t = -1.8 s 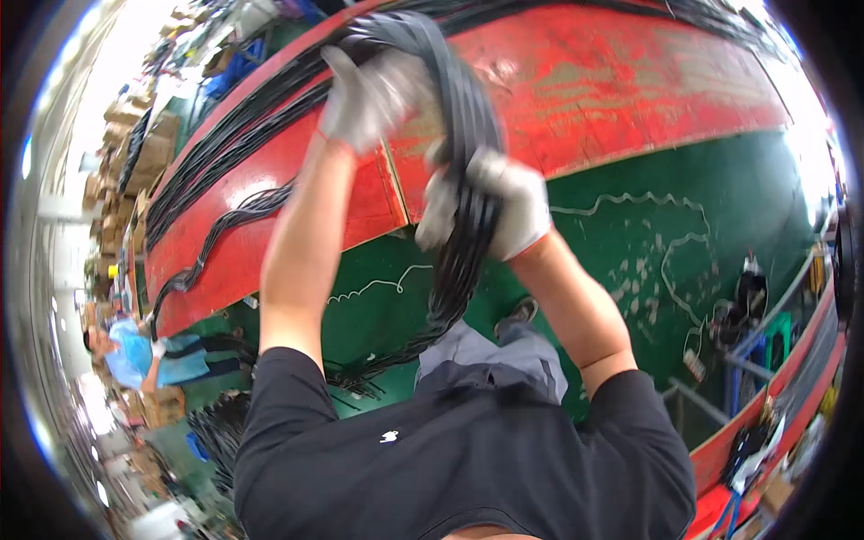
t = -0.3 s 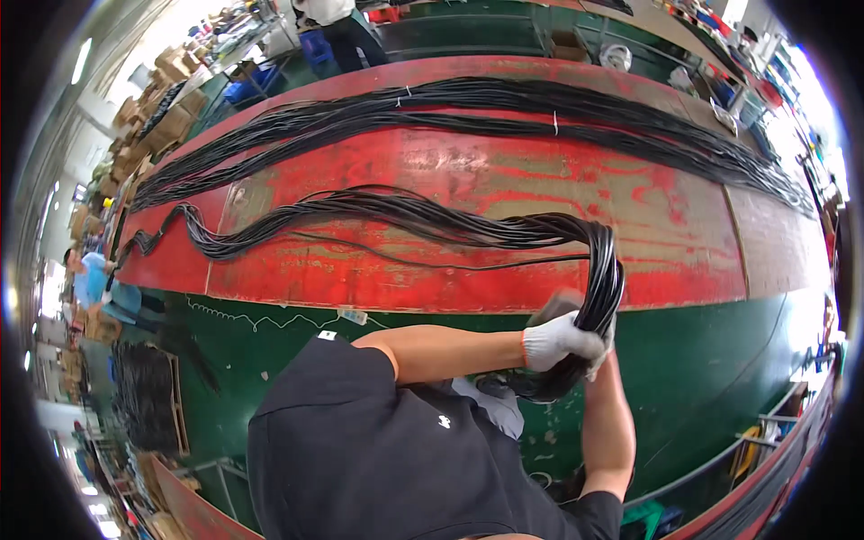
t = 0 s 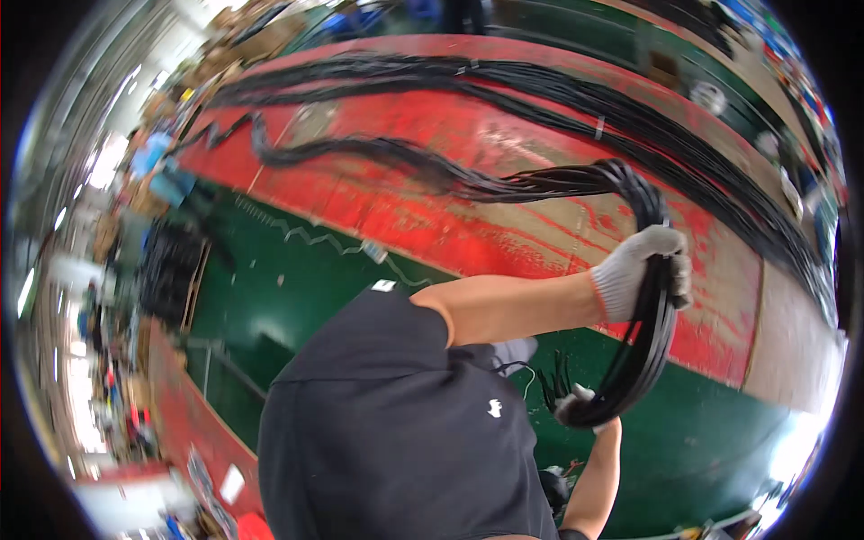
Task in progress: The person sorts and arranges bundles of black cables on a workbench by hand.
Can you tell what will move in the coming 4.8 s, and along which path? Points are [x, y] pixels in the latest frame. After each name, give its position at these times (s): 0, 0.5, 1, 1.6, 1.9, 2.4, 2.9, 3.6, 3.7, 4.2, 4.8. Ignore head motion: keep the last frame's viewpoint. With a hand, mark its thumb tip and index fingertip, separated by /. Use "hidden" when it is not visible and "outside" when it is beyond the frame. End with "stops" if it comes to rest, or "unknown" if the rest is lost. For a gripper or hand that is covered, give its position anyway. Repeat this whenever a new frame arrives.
long bundle of black cables: [594, 178] [700, 303] [781, 367] [812, 379] [823, 359] hidden hidden hidden hidden hidden hidden
left hand: [673, 241]/[673, 250] [705, 269]/[702, 281] [786, 305]/[780, 320] [810, 340]/[808, 349] [822, 354]/[821, 360] unknown
right hand: [576, 385]/[561, 404] [698, 456]/[674, 457] [751, 460]/[744, 455] [800, 442]/[792, 442] unknown

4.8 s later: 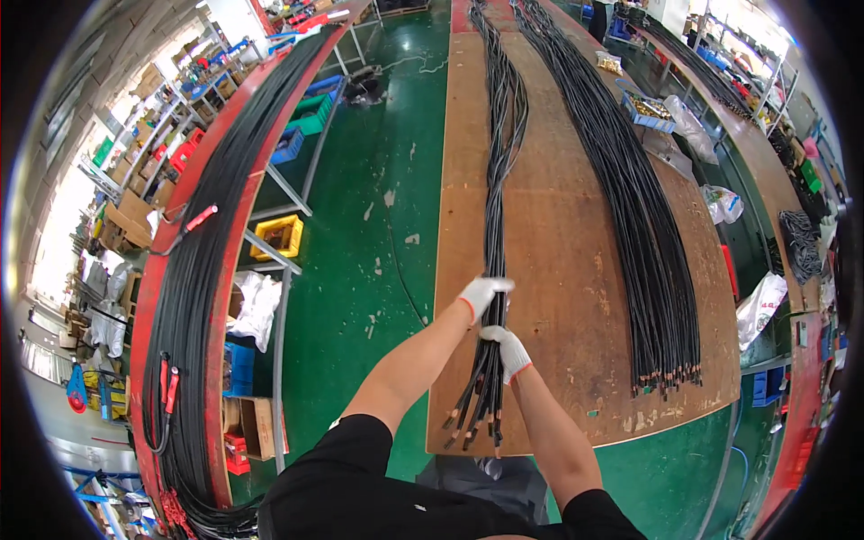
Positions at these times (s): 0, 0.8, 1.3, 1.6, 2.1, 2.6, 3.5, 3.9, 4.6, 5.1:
long bundle of black cables: [495, 202] [581, 182] [575, 204] [590, 178] [608, 213] [636, 206] [597, 240] [574, 214] [593, 218] [607, 303]
left hand: [512, 285]/[505, 285] [618, 259]/[603, 251] [591, 276]/[576, 276] [632, 228]/[629, 235] [618, 290]/[595, 271] [665, 236]/[660, 247] [627, 289]/[626, 299] [573, 212]/[565, 227] [596, 279]/[583, 278] [612, 353]/[611, 358]
right hand: [485, 332]/[482, 331] [602, 292]/[596, 295] [571, 319]/[568, 315] [637, 280]/[621, 274] [606, 327]/[609, 311] [672, 297]/[657, 294] [604, 255]/[603, 261] [598, 274]/[595, 273] [610, 339]/[599, 337] [617, 366]/[611, 361]

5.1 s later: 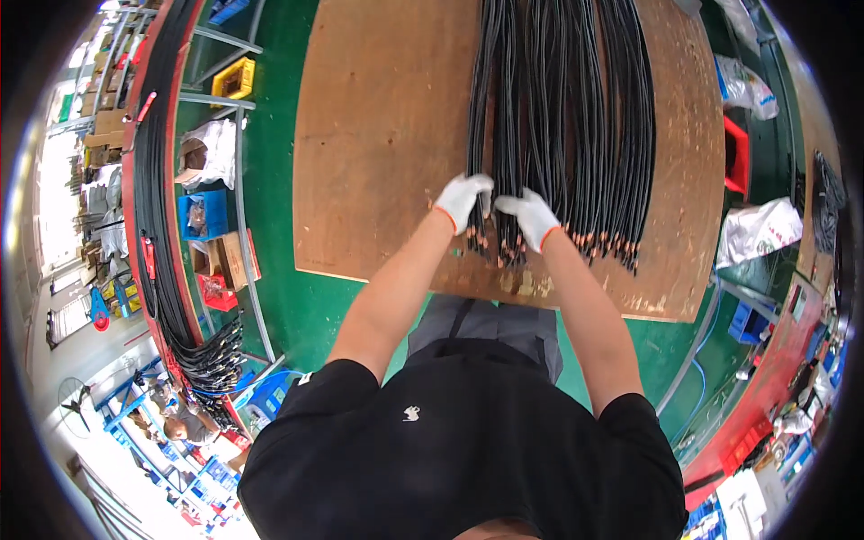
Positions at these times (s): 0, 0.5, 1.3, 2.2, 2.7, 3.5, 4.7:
long bundle of black cables: [486, 115] [486, 139] [498, 81] [484, 111] [484, 130] [458, 11] [458, 11]
left hand: [488, 182]/[487, 188] [478, 196]/[475, 203] [500, 206]/[498, 214] [478, 196]/[472, 206] [471, 208]/[463, 215] [361, 335]/[359, 338] [257, 297]/[260, 299]
right hand: [501, 200]/[503, 192] [509, 210]/[519, 209] [492, 159]/[494, 162] [511, 188]/[510, 199] [561, 256]/[554, 258] [484, 204]/[487, 187] [340, 240]/[364, 237]

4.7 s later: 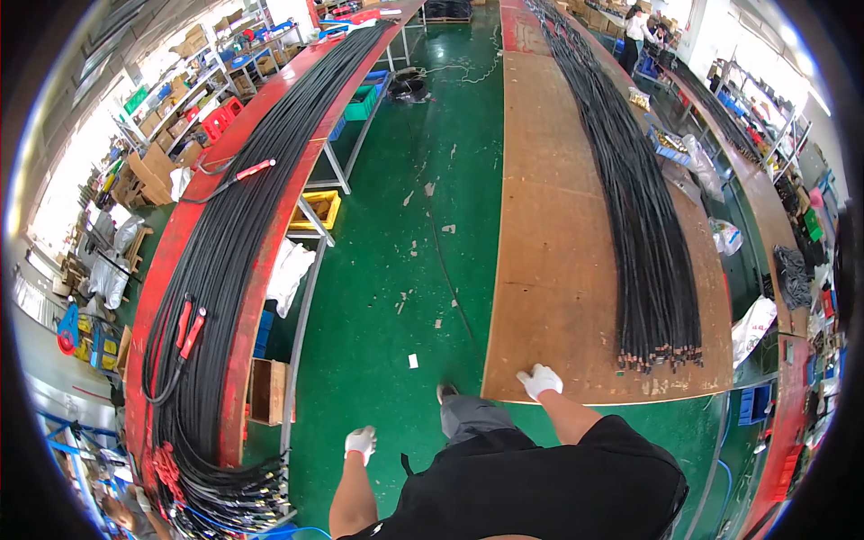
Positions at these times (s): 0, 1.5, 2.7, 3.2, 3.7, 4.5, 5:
left hand: [371, 430]/[372, 433] [362, 203]/[359, 207] [425, 91]/[421, 96] [447, 56]/[444, 60] [446, 55]/[445, 54] [461, 23]/[459, 26] [449, 29]/[447, 29]
right hand: [520, 374]/[534, 375] [506, 199]/[520, 203] [513, 86]/[517, 91] [521, 61]/[527, 60] [506, 35]/[510, 36] [513, 33]/[516, 34] [496, 8]/[498, 9]

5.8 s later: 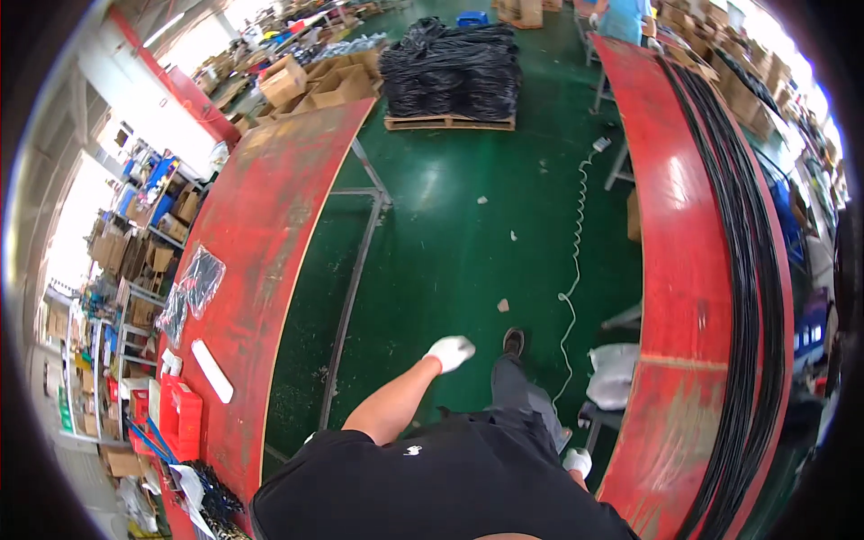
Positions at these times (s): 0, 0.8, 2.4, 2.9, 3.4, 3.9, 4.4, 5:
left hand: [470, 350]/[466, 349] [434, 283]/[431, 292] [402, 83]/[399, 90] [416, 78]/[413, 83] [393, 69]/[388, 74] [409, 56]/[399, 55] [419, 47]/[418, 48] [411, 56]/[402, 59]
right hand: [572, 459]/[575, 459] [543, 197]/[545, 199] [481, 98]/[481, 101] [474, 81]/[475, 85] [479, 91]/[479, 93] [449, 73]/[451, 79] stops

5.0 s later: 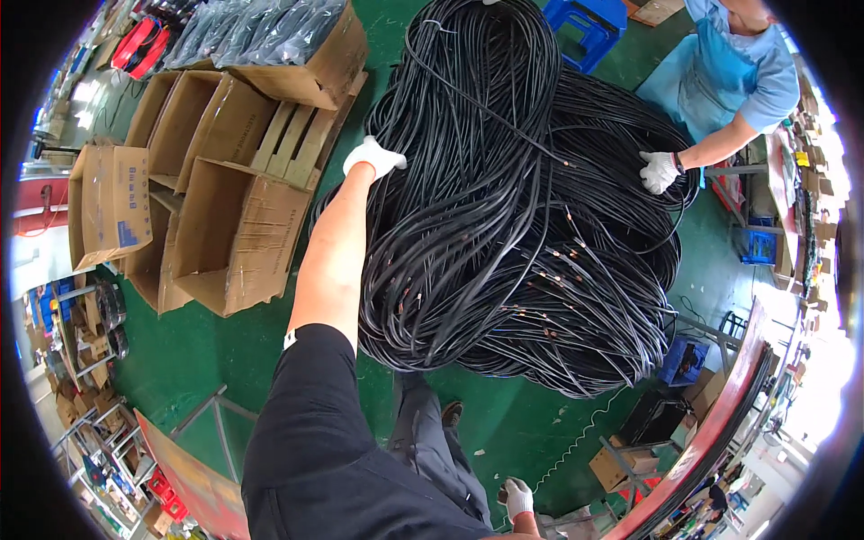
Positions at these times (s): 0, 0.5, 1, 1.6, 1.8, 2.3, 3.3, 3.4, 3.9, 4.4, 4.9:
long bundle of black cables: [452, 135] [446, 126] [544, 299] [681, 494] [644, 518] outside [705, 506] [703, 523] outside outside outside
left hand: [398, 164]/[365, 140] [379, 143]/[366, 136] [475, 477]/[466, 466] [509, 538]/[533, 535] outside outside outside outside outside outside outside
right hand: [508, 481]/[505, 478] [515, 468]/[513, 463] [597, 250]/[535, 254] outside/[730, 535] outside outside [720, 508]/[728, 491] [711, 501]/[714, 490] outside outside outside

